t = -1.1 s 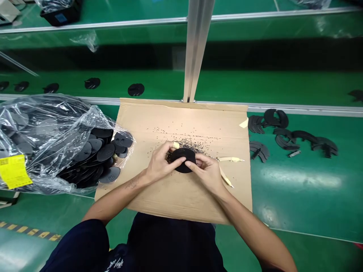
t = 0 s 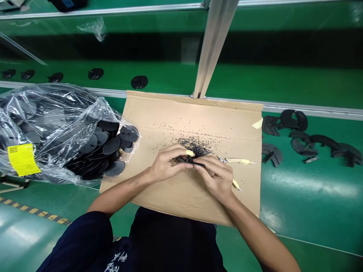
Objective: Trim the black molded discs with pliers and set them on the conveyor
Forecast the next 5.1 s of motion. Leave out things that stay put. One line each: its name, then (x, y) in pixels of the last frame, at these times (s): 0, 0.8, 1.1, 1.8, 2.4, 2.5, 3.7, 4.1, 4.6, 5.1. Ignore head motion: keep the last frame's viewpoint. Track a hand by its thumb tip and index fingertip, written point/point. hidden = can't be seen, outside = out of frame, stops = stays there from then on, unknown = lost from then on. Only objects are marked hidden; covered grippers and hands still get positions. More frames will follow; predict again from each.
yellow-handled cutting pliers: (234, 170) (234, 170) (234, 170) (231, 168) (210, 160) (210, 160) (215, 161) (205, 169) (220, 160) (211, 166)
black molded disc: (186, 161) (184, 165) (185, 163) (178, 153) (181, 152) (181, 152) (185, 149) (186, 152) (188, 154) (189, 160)
black curved plastic piece: (193, 163) (191, 167) (191, 165) (184, 158) (186, 154) (186, 154) (190, 151) (192, 155) (194, 157) (193, 164)
left hand: (193, 165)/(194, 153) (192, 168)/(193, 159) (193, 173)/(196, 156) (186, 152)/(186, 146) (188, 156)/(189, 148) (188, 157)/(189, 148) (186, 151)/(186, 144) (188, 154)/(185, 144) (188, 158)/(192, 150) (188, 160)/(193, 154)
right hand: (195, 163)/(190, 160) (192, 167)/(188, 163) (192, 166)/(189, 163) (231, 175)/(235, 156) (204, 161)/(201, 147) (204, 163)/(202, 147) (208, 161)/(206, 149) (199, 171)/(197, 156) (214, 160)/(213, 147) (206, 165)/(208, 149)

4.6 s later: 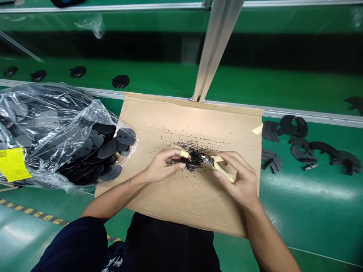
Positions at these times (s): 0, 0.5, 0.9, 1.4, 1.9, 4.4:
yellow-handled cutting pliers: (219, 165) (210, 170) (209, 170) (212, 169) (216, 162) (238, 181)
black molded disc: (186, 161) (187, 166) (186, 167) (187, 169) (181, 157) (163, 83)
black curved plastic piece: (192, 164) (191, 171) (191, 172) (192, 174) (187, 161) (165, 86)
left hand: (186, 165)/(190, 156) (186, 167)/(191, 161) (186, 167)/(192, 162) (186, 169)/(191, 163) (183, 158)/(182, 157) (156, 88)/(163, 80)
right hand: (213, 168)/(212, 154) (204, 172)/(207, 156) (205, 171)/(207, 157) (206, 171)/(208, 158) (211, 162)/(214, 149) unknown

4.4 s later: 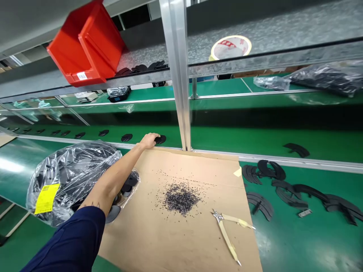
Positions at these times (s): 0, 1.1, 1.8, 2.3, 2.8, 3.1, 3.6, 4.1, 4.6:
black molded disc: (160, 139) (148, 140) stops
black curved plastic piece: (162, 141) (135, 143) stops
black molded disc: hidden hidden (120, 185) (122, 181) (159, 193) (167, 200) (167, 201) (170, 204) (165, 204)
black curved plastic piece: hidden hidden hidden (199, 199) (171, 205) (172, 209) (171, 209) (173, 210) (170, 207)

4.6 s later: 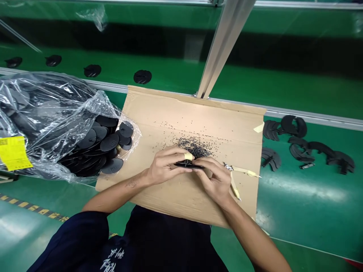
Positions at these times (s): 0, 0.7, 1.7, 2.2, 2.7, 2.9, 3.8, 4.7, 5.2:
yellow-handled cutting pliers: (237, 175) (237, 175) (229, 174) (206, 168) (206, 170) (209, 171) (199, 178) (211, 166) (209, 168)
black molded disc: (186, 163) (188, 165) (179, 161) (180, 160) (179, 161) (182, 162) (186, 158) (186, 159) (188, 163)
black curved plastic piece: (193, 166) (193, 168) (185, 163) (185, 162) (185, 164) (187, 166) (192, 160) (191, 162) (192, 167)
left hand: (192, 169)/(194, 157) (190, 173)/(195, 161) (190, 167)/(190, 157) (189, 166)/(189, 156) (190, 169)/(190, 161) (189, 170)/(190, 161) (186, 160)/(189, 152) (181, 159)/(190, 154) (187, 163)/(192, 157)
right hand: (194, 166)/(191, 162) (193, 169)/(190, 167) (224, 175)/(220, 159) (201, 173)/(201, 154) (202, 173)/(201, 158) (204, 172)/(202, 159) (194, 180)/(195, 165) (206, 167)/(209, 153) (204, 170)/(206, 154)

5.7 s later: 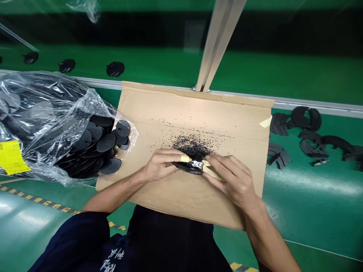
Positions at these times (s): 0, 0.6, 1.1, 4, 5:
yellow-handled cutting pliers: (209, 168) (215, 161) (231, 170) (239, 173) (239, 173)
black molded disc: (186, 165) (181, 169) (174, 171) (159, 68) (156, 80)
black curved plastic piece: (191, 170) (187, 171) (181, 173) (162, 71) (158, 84)
left hand: (185, 165)/(190, 160) (186, 165)/(192, 158) (185, 167)/(190, 161) (163, 55)/(161, 57) (161, 79)/(156, 80)
right hand: (205, 170)/(204, 154) (210, 163)/(211, 149) (222, 175)/(230, 158) unknown

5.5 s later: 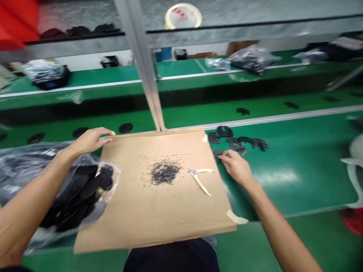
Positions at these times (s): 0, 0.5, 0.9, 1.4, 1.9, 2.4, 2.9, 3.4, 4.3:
black molded disc: hidden (104, 174) (104, 176) (120, 178) (152, 166) (156, 168) (159, 170) (159, 171) (154, 173)
black curved plastic piece: (220, 154) (199, 157) (176, 160) (158, 173) (160, 171) (164, 171) (164, 172) (165, 173) (158, 173)
left hand: (116, 136)/(114, 137) (103, 174)/(105, 169) (103, 165)/(106, 166) (120, 181)/(122, 176) (147, 168)/(150, 165) (154, 165)/(154, 162) (153, 166)/(151, 170) (155, 167)/(152, 170) (158, 175)/(157, 167)

